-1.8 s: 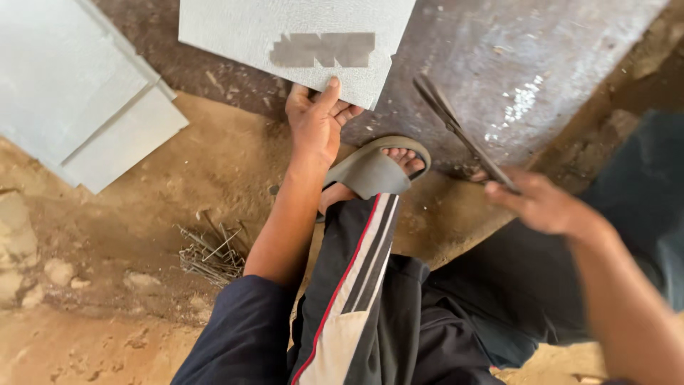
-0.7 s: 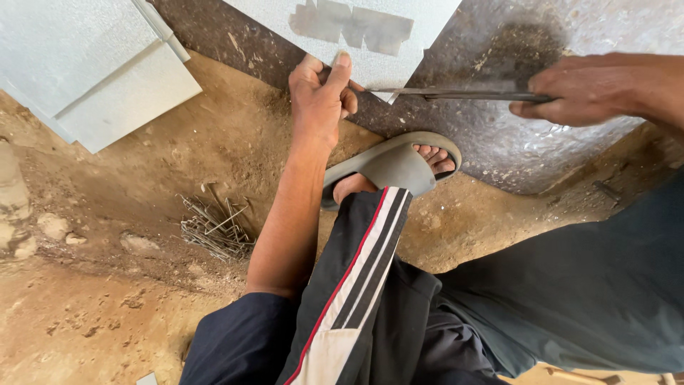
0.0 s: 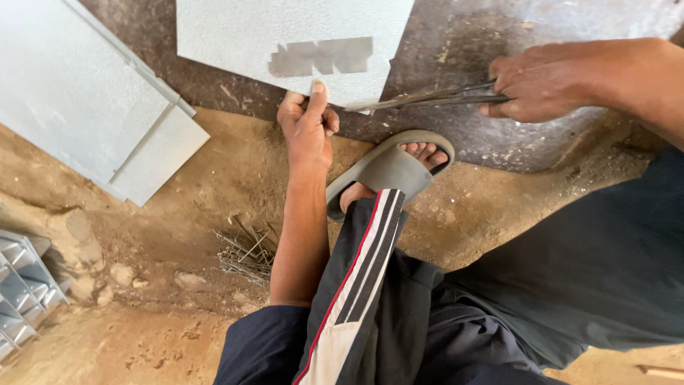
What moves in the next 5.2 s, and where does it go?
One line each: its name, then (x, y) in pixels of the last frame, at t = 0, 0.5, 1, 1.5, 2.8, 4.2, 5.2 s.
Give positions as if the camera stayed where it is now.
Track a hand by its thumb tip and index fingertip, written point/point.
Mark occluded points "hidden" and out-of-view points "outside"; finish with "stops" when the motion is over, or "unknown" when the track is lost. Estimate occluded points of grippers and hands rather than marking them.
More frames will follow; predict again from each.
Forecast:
galvanized metal sheet: (294, 37) (365, 20) (355, 6) (362, 24) (368, 15) (357, 17) (352, 31)
small notched metal template: (321, 57) (416, 27) (407, 30) (411, 31) (405, 132) stops
long metal shears: (433, 98) (610, 106) (652, 107) stops
left hand: (318, 81)/(317, 104) (419, 67)/(425, 66) (410, 69)/(416, 71) (413, 66)/(420, 74) (381, 102)/(383, 81) (282, 80)/(271, 58) (305, 94)/(253, 49)
right hand: (483, 105)/(532, 104) (554, 141)/(550, 154) (487, 59)/(492, 67) (518, 58)/(506, 58) (475, 35)/(469, 44) (458, 59)/(470, 45) (449, 85)/(470, 42)

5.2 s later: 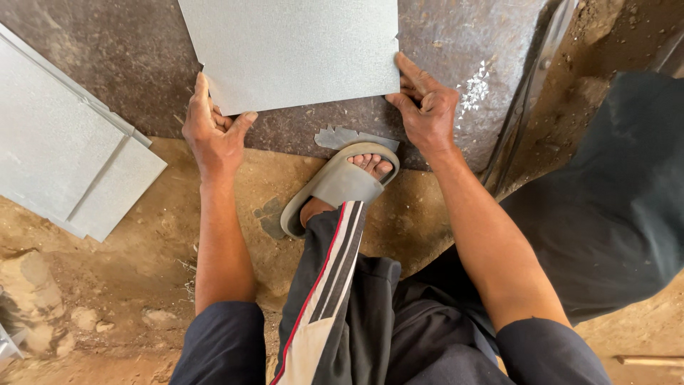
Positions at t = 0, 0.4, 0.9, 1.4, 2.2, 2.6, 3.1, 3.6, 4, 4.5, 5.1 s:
galvanized metal sheet: (294, 51) (294, 54) (296, 53) (292, 49) (291, 52) (291, 48) (295, 50) (289, 49) (293, 51) (298, 51) (309, 51)
small notched metal template: (356, 139) (356, 139) (361, 107) (366, 70) (362, 83) (362, 80) (356, 88) (353, 87) (357, 86) (359, 83) (371, 73)
long metal shears: (529, 94) (529, 94) (529, 94) (529, 94) (529, 94) (529, 94) (529, 94) (530, 103) (531, 95) (551, 109) (419, 145)
left hand: (258, 111)/(202, 73) (287, 120)/(266, 83) (324, 122)/(320, 112) (371, 95)/(373, 71) (364, 99)/(372, 92) (366, 96)/(377, 86) (368, 91)/(373, 82) (368, 90)/(367, 78) (373, 90)/(373, 80) (374, 85)/(377, 75) (388, 73)/(393, 65)
right hand: (388, 93)/(399, 55) (387, 91)/(398, 52) (389, 93)/(400, 50) (389, 94)/(406, 48) (389, 93)/(403, 64) (389, 83)/(410, 58) (398, 92)/(414, 70) (494, 141)/(521, 147) (499, 139)/(518, 146) (489, 170)/(487, 176) (410, 187)/(407, 187)

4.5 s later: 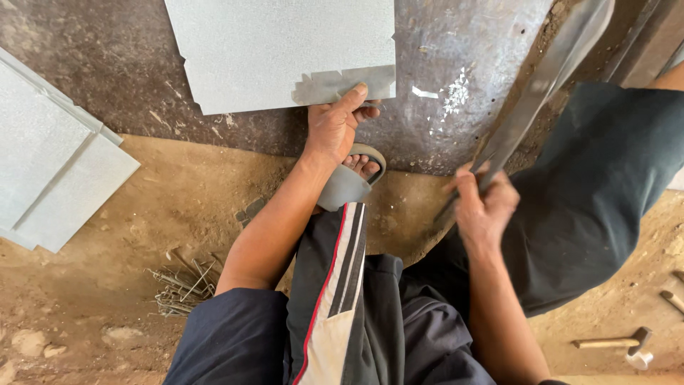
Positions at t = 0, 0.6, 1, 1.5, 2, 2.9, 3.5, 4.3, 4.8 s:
galvanized metal sheet: (284, 51) (296, 52) (295, 49) (294, 47) (238, 60) (262, 78) (258, 84) (267, 60) (262, 48)
small notched metal template: (344, 86) (356, 76) (355, 75) (354, 73) (260, 73) (257, 79) (261, 83) (299, 59) (299, 54)
long metal shears: (524, 112) (405, 146) (404, 144) (404, 143) (409, 126) (377, 99) (370, 105) (516, 104) (504, 113)
left hand: (360, 87)/(362, 78) (374, 77)/(377, 69) (374, 77)/(378, 72) (377, 77)/(379, 69) (273, 93)/(277, 99) (264, 102)/(269, 117) (268, 107)/(267, 124) (302, 87)/(303, 106) (299, 81)/(305, 102)
right hand: (467, 170)/(465, 175) (393, 187)/(389, 188) (393, 179)/(398, 193) (395, 181)/(401, 202) (447, 169)/(440, 159) (433, 103)/(463, 97) (424, 111)/(449, 104) (490, 141)/(482, 147) (464, 157)/(477, 166)

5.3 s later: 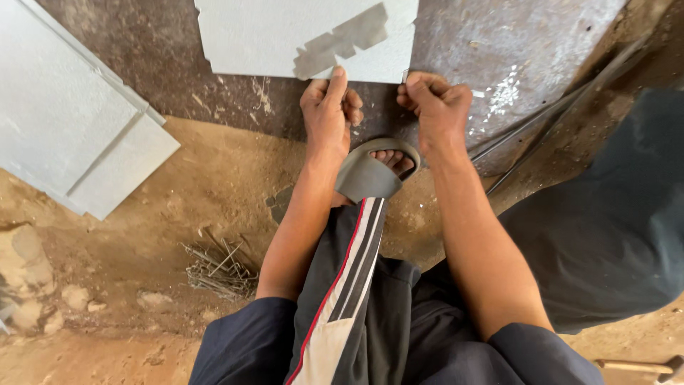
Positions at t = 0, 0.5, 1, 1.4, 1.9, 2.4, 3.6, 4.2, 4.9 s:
galvanized metal sheet: (307, 37) (311, 45) (296, 53) (300, 54) (282, 43) (321, 12) hidden (462, 29) outside
small notched metal template: (340, 42) (343, 44) (315, 46) (298, 49) (303, 40) (365, 39) (348, 107) stops
small metal offcut: (405, 77) (407, 75) (477, 66) (504, 68) (504, 68) hidden hidden hidden hidden
small metal offcut: hidden hidden (342, 114) (342, 114) (482, 85) hidden hidden hidden hidden
left hand: (338, 67)/(345, 87) (341, 72)/(346, 93) (312, 71)/(318, 92) (296, 66)/(299, 86) (296, 64)/(305, 86) (369, 62)/(363, 42) unknown
right hand: (407, 69)/(401, 73) (419, 75)/(416, 76) (500, 74)/(495, 67) (349, 127)/(359, 122) (469, 75)/(483, 77) (436, 27)/(418, 56) (428, 42)/outside (424, 69)/(437, 68) (427, 52)/(434, 52)

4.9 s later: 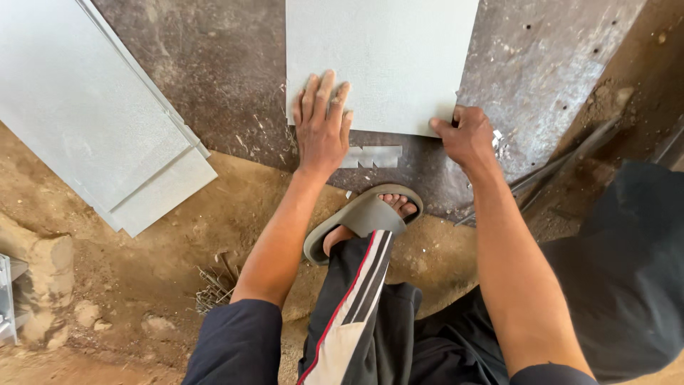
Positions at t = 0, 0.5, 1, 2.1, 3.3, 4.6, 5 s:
galvanized metal sheet: (379, 62) (382, 71) (369, 66) (362, 92) (367, 36) (361, 77) (360, 85)
small notched metal template: (369, 157) (369, 157) (369, 157) (369, 157) (369, 157) (400, 136) (417, 127)
left hand: (350, 107)/(345, 78) (296, 116)/(298, 115) (300, 128)/(288, 112) (309, 141)/(280, 108) (302, 144)/(278, 113) (378, 133)/(396, 121) (411, 147)/(418, 131)
right hand: (434, 120)/(440, 121) (443, 143)/(441, 143) (440, 126)/(451, 113) (426, 146)/(457, 97) (429, 143)/(447, 89) (432, 137)/(452, 98) (432, 137)/(458, 103)

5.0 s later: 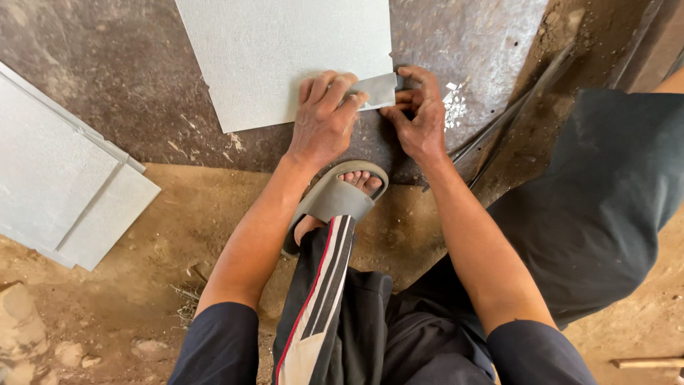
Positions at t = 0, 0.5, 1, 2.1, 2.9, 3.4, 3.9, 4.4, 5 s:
galvanized metal sheet: (289, 59) (287, 63) (292, 69) (298, 75) (291, 79) (293, 70) (300, 71) stops
long metal shears: (513, 112) (513, 112) (513, 112) (513, 112) (515, 122) (513, 130) (439, 167) (409, 159) (413, 159)
left hand: (358, 117)/(362, 98) (350, 112)/(361, 102) (357, 112)/(361, 105) (356, 102)/(367, 98) (362, 103)/(365, 95) (362, 103)/(366, 95) (367, 99)/(375, 91) (367, 97)/(373, 92) (357, 101)/(362, 89)
right hand: (378, 102)/(397, 59) (377, 104)/(394, 70) (373, 100)/(395, 65) (391, 95)/(406, 71) (477, 151)/(485, 158) (515, 140)/(489, 162) (422, 219)/(409, 212) (402, 204)/(394, 202) (401, 201)/(415, 222)

